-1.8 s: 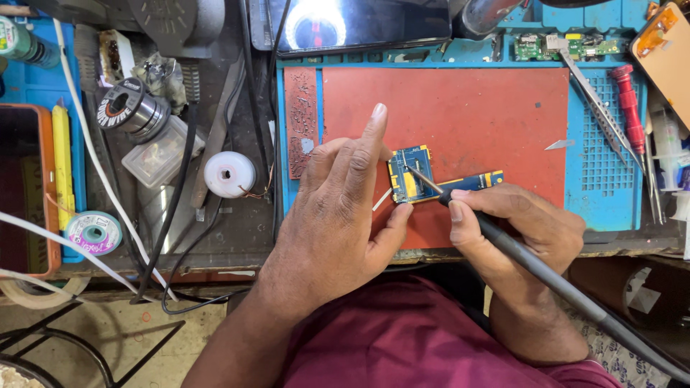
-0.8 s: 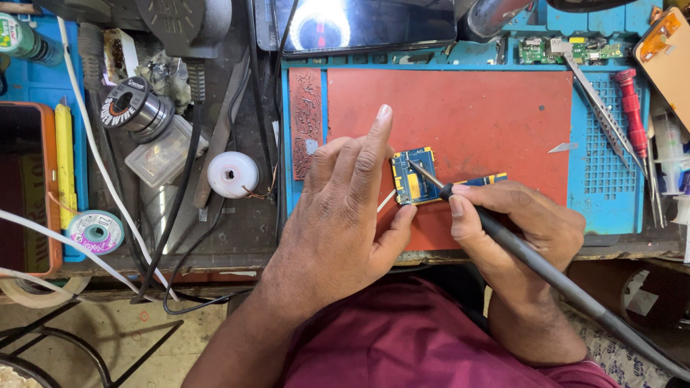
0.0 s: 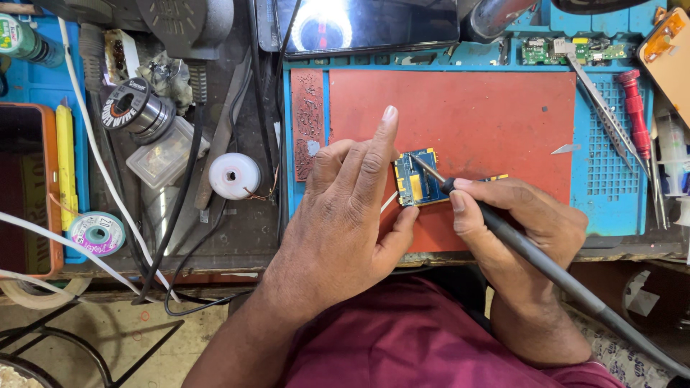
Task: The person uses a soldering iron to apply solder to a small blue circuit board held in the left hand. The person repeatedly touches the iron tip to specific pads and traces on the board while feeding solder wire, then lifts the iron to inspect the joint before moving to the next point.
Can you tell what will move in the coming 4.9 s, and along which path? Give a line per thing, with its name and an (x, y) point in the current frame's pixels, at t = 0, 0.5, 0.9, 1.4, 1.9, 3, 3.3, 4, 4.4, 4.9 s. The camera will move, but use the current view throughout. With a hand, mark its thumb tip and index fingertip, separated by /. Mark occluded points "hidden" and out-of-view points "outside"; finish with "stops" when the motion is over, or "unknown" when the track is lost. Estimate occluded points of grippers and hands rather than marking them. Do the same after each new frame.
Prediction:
right hand: (456, 194)/(468, 182) (459, 201)/(470, 192) (458, 200)/(471, 191) (456, 189)/(467, 179) (461, 201)/(472, 197) (461, 198)/(471, 187) (462, 204)/(473, 194) (458, 191)/(468, 180) (460, 198)/(469, 190) (461, 202)/(472, 195)

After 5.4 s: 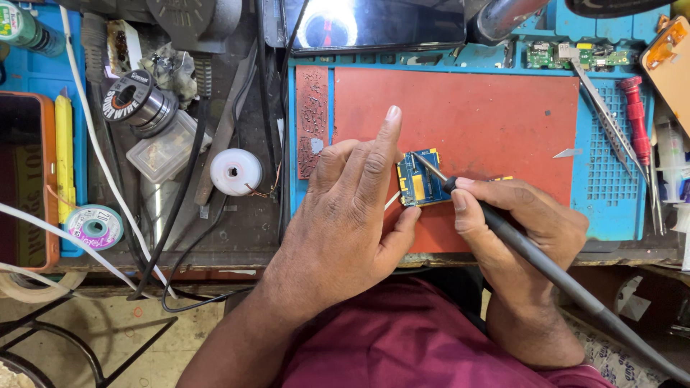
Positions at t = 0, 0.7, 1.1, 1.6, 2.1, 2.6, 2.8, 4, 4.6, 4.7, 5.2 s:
black soldering iron: (530, 252) (535, 268) (532, 257) (531, 253) (535, 269) (530, 255) (528, 254) (529, 256) (528, 256) (529, 258) (533, 268)
right hand: (457, 193)/(469, 181) (462, 204)/(473, 197) (459, 196)/(470, 185) (458, 191)/(468, 180) (462, 205)/(473, 196) (457, 196)/(467, 185) (456, 192)/(467, 179) (456, 196)/(467, 183) (456, 195)/(465, 182) (456, 198)/(466, 186) (460, 205)/(470, 196)

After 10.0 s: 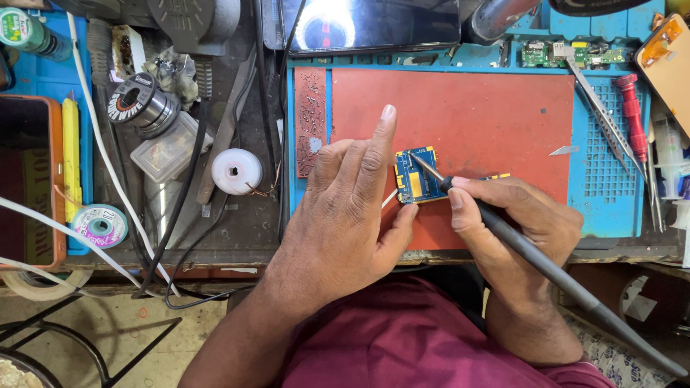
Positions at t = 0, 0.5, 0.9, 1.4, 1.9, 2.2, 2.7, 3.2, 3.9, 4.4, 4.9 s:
right hand: (455, 191)/(465, 180) (458, 199)/(470, 186) (460, 201)/(472, 194) (459, 200)/(470, 188) (455, 190)/(466, 176) (459, 193)/(469, 182) (459, 199)/(470, 189) (457, 189)/(466, 178) stops

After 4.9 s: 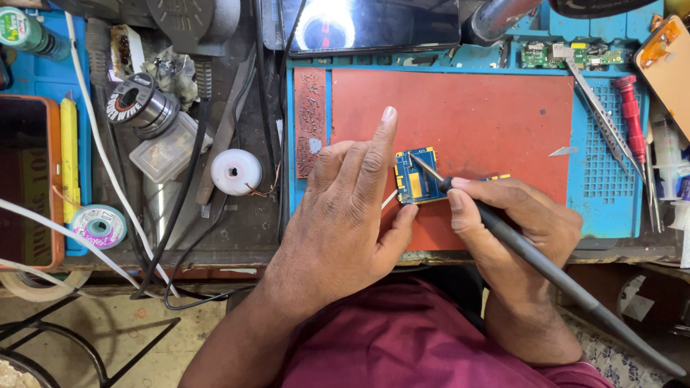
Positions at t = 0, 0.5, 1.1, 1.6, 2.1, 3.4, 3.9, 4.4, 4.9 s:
right hand: (454, 192)/(463, 180) (454, 193)/(464, 180) (455, 194)/(464, 181) (459, 202)/(469, 188) (458, 202)/(468, 188) (462, 202)/(471, 191) (462, 196)/(469, 184) (459, 190)/(469, 179) (459, 201)/(469, 187)

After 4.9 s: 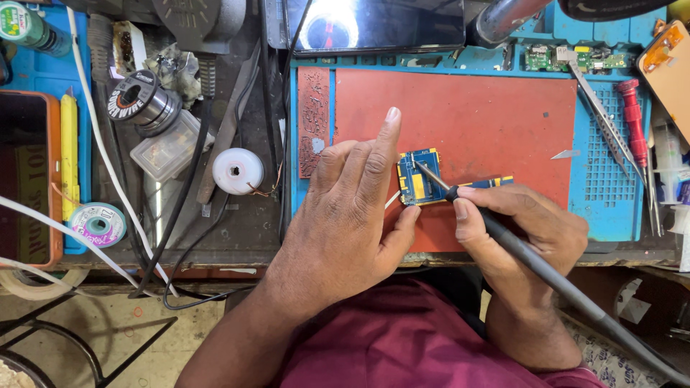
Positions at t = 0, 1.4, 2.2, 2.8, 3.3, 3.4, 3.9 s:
black soldering iron: (534, 260) (532, 264) (530, 254) (529, 257) (532, 257) (535, 259) (571, 273)
left hand: (413, 212)/(388, 113) (412, 211)/(388, 113) (412, 210)/(388, 112) (410, 209)/(386, 110) (411, 208)/(386, 112) (411, 207)/(387, 110) (398, 207)/(375, 110)
right hand: (461, 203)/(470, 189) (460, 205)/(468, 190) (456, 195)/(467, 181) (457, 196)/(466, 184) (461, 203)/(470, 190) (463, 202)/(471, 190) (494, 216)/(508, 204)

